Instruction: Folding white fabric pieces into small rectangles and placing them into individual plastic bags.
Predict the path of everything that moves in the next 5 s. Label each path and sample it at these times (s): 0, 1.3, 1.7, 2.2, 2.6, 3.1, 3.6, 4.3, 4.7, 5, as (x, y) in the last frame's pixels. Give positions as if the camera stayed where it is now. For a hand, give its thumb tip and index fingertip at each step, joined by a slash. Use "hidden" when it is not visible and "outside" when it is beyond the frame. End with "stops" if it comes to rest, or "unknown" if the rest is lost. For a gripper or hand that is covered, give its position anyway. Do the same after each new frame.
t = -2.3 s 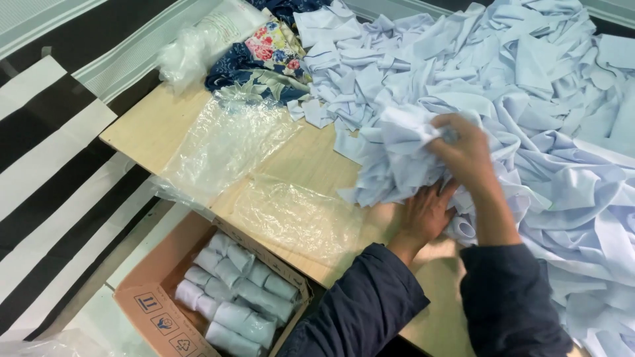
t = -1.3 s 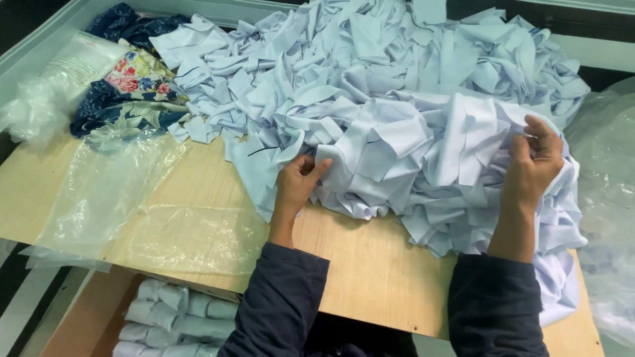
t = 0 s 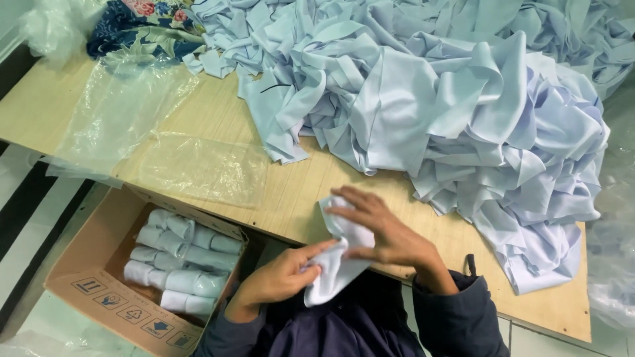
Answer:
white curved fabric piece: (339, 248) (378, 239) (351, 255) stops
long white tapered fabric piece: (397, 111) (397, 111) (392, 106) (408, 208) (346, 206) (382, 231) (365, 200) (384, 219) (386, 220) (399, 224)
left hand: (319, 267)/(338, 234) (364, 172)/(372, 154) (383, 152)/(377, 146) (405, 254)/(415, 249) (266, 161)/(284, 162) (416, 217)/(412, 219) (341, 146)/(361, 152) (282, 172)/(287, 168) (285, 186)/(284, 177) (320, 218)/(313, 196)
right hand: (343, 249)/(330, 204) (441, 249)/(446, 231) (451, 249)/(456, 235) (398, 211)/(419, 181) (415, 249)/(416, 239) (394, 231)/(426, 189) (386, 275)/(388, 263) (474, 228)/(479, 222) (473, 206)/(481, 202) (483, 243)/(492, 237)

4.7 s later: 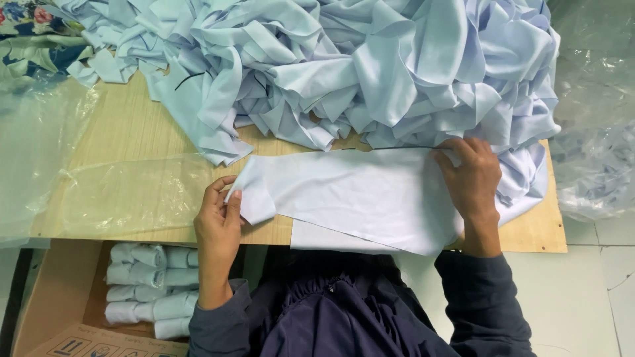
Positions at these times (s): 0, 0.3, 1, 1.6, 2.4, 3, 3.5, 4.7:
white curved fabric piece: (327, 238) (327, 238) (327, 238) (327, 238) (327, 238) (327, 238) (327, 238) (368, 226)
long white tapered fabric piece: (352, 196) (365, 198) (360, 200) (386, 191) (385, 197) (367, 202) (371, 202) (375, 201)
left hand: (232, 192)/(230, 181) (282, 214)/(268, 194) (256, 207)/(253, 207) (375, 198)/(378, 171) (319, 197)/(308, 192) (292, 205)/(283, 190) (327, 210)/(326, 201) (294, 204)/(306, 202)
right hand: (438, 153)/(444, 147) (455, 191)/(462, 182) (449, 213)/(457, 200) (439, 198)/(415, 174) (416, 199)/(414, 185) (416, 205)/(412, 197) (445, 208)/(459, 207) (314, 222)/(321, 188)

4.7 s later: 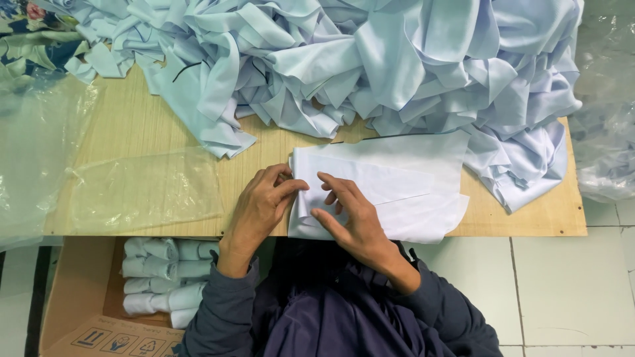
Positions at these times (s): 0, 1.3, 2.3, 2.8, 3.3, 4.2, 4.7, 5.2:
white curved fabric piece: (372, 213) (441, 201) (447, 194) (446, 192) (455, 193) (464, 193) (457, 195) (427, 201)
long white tapered fabric piece: (379, 186) (409, 181) (425, 191) (425, 192) (429, 192) (433, 194) (432, 196) (398, 201)
left hand: (294, 192)/(307, 190) (367, 232)/(370, 178) (379, 210)/(400, 205) (383, 218)/(406, 208) (380, 219)/(407, 205) (381, 219)/(408, 204) (394, 210)/(406, 205) (372, 232)/(388, 223)
right hand: (315, 211)/(321, 175) (367, 183)/(371, 151) (469, 174)/(475, 146) (456, 190)/(463, 173) (435, 246)/(425, 252) (427, 245)/(417, 254) (458, 254)/(444, 252) (435, 191)/(448, 184)

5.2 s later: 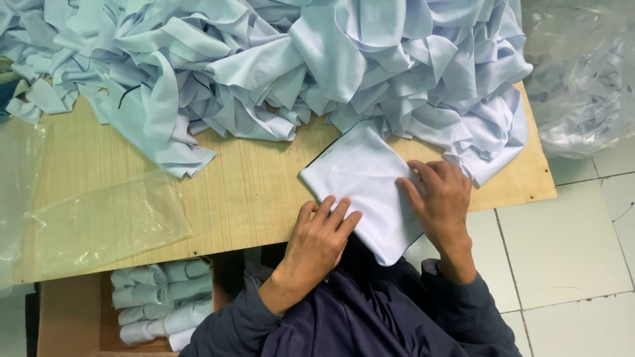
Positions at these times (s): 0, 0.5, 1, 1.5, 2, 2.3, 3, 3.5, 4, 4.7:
white curved fabric piece: (369, 193) (364, 203) (366, 205) (338, 189) (338, 196) stops
long white tapered fabric piece: (367, 190) (364, 200) (366, 203) (337, 187) (338, 194) (337, 195) (335, 193) (335, 192) (339, 195) (335, 198)
left hand: (346, 226)/(360, 214) (365, 162)/(379, 151) (356, 162)/(360, 154) (304, 163)/(308, 155) (309, 194)/(310, 188) (311, 190)/(308, 184) (310, 174)/(308, 165) (306, 179)/(306, 167) (302, 187)/(309, 187) (297, 198)/(306, 202)
right hand: (403, 175)/(415, 165) (392, 178)/(393, 172) (383, 179)/(386, 164) (361, 155)/(355, 146) (374, 182)/(357, 179) (373, 175)/(362, 169) (353, 174)/(357, 153) (359, 175)/(358, 161) (378, 182)/(361, 182) (354, 204)/(346, 204)

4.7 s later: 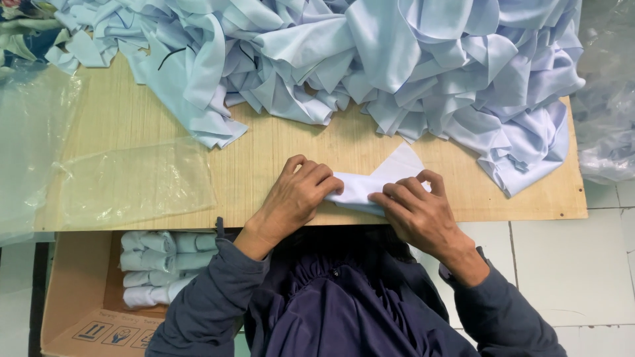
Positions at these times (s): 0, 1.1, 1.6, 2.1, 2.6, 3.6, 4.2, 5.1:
white curved fabric piece: (369, 188) (375, 189) (358, 201) (359, 198) (360, 195) (357, 181) stops
long white tapered fabric piece: (365, 190) (372, 193) (358, 199) (359, 196) (360, 194) (357, 179) stops
left hand: (326, 185)/(334, 190) (343, 199)/(359, 182) (328, 186)/(342, 181) (324, 178)/(328, 160) (327, 183)/(327, 168) (345, 137)/(344, 127) (342, 173)/(338, 147) (334, 155)/(323, 127)
right hand: (383, 199)/(376, 198) (393, 197)/(385, 184) (387, 172)/(378, 155) (402, 182)/(399, 165) (387, 227)/(385, 222) (395, 177)/(396, 157) (384, 192)/(389, 178) (383, 129)/(387, 127)

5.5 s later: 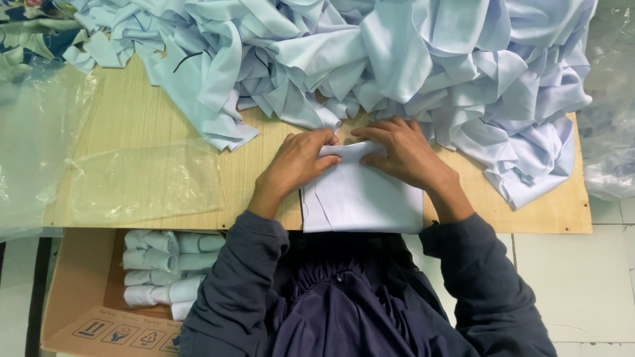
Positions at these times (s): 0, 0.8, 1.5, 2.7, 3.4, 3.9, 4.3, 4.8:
white curved fabric piece: (361, 190) (353, 189) (344, 173) (342, 173) (338, 169) (357, 230) (356, 200) (357, 196)
long white tapered fabric piece: (361, 188) (353, 186) (344, 171) (342, 172) (338, 169) (357, 228) (356, 198) (357, 194)
left hand: (337, 163)/(334, 150) (331, 156)/(335, 140) (312, 210)/(329, 198) (306, 160)/(308, 136) (337, 206)/(342, 194) (339, 197)/(343, 202) (338, 179)/(340, 159) (338, 165)/(336, 155)
right hand: (366, 159)/(358, 136) (363, 156)/(363, 150) (380, 193)/(368, 185) (354, 146)/(344, 135) (373, 200)/(363, 185) (389, 195)/(381, 204) (377, 177)/(371, 156) (369, 158)/(367, 147)

